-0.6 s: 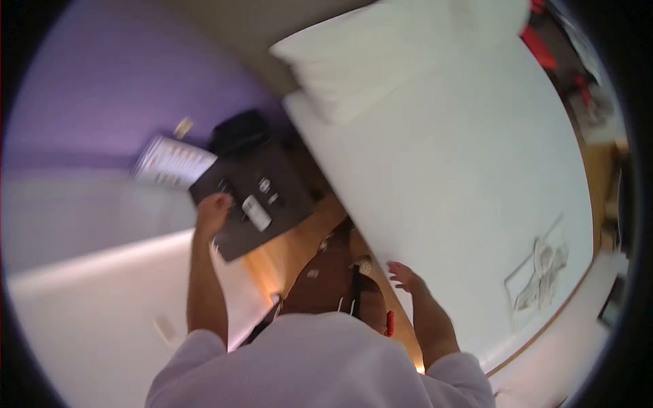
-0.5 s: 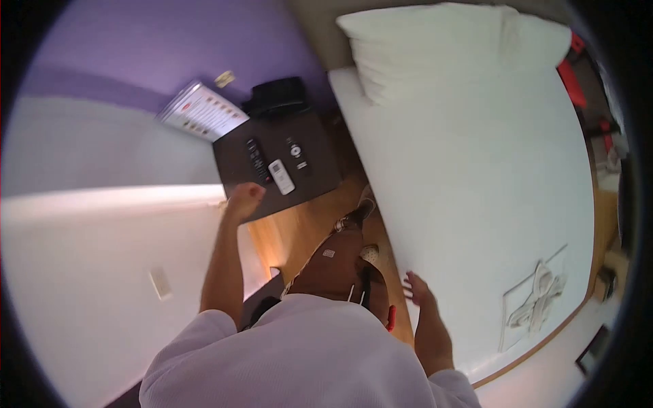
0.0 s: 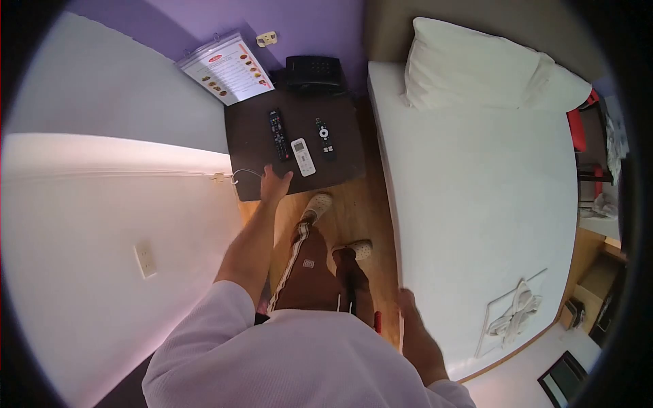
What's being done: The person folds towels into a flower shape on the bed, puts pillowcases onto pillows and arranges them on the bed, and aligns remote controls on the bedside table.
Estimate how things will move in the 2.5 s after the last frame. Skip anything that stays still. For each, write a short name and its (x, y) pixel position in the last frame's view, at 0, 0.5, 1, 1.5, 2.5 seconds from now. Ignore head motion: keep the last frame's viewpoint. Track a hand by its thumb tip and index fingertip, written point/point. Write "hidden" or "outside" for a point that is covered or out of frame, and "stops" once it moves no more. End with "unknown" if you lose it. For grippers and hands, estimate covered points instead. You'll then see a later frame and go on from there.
long black TV remote: (279, 135) (279, 135) (269, 136) (263, 159) (384, 393)
white air conditioner remote: (303, 157) (295, 156) (281, 163) (261, 191) outside
small black remote with white ring: (324, 138) (324, 138) (324, 129) (320, 166) (258, 389)
left hand: (291, 174)/(269, 164) (302, 156)/(287, 140) (286, 160)/(279, 151) (272, 192)/(269, 180) outside
right hand: (395, 286)/(393, 290) (322, 147)/(336, 134) (318, 133)/(327, 127) (318, 172)/(324, 168) (265, 390)/(264, 388)

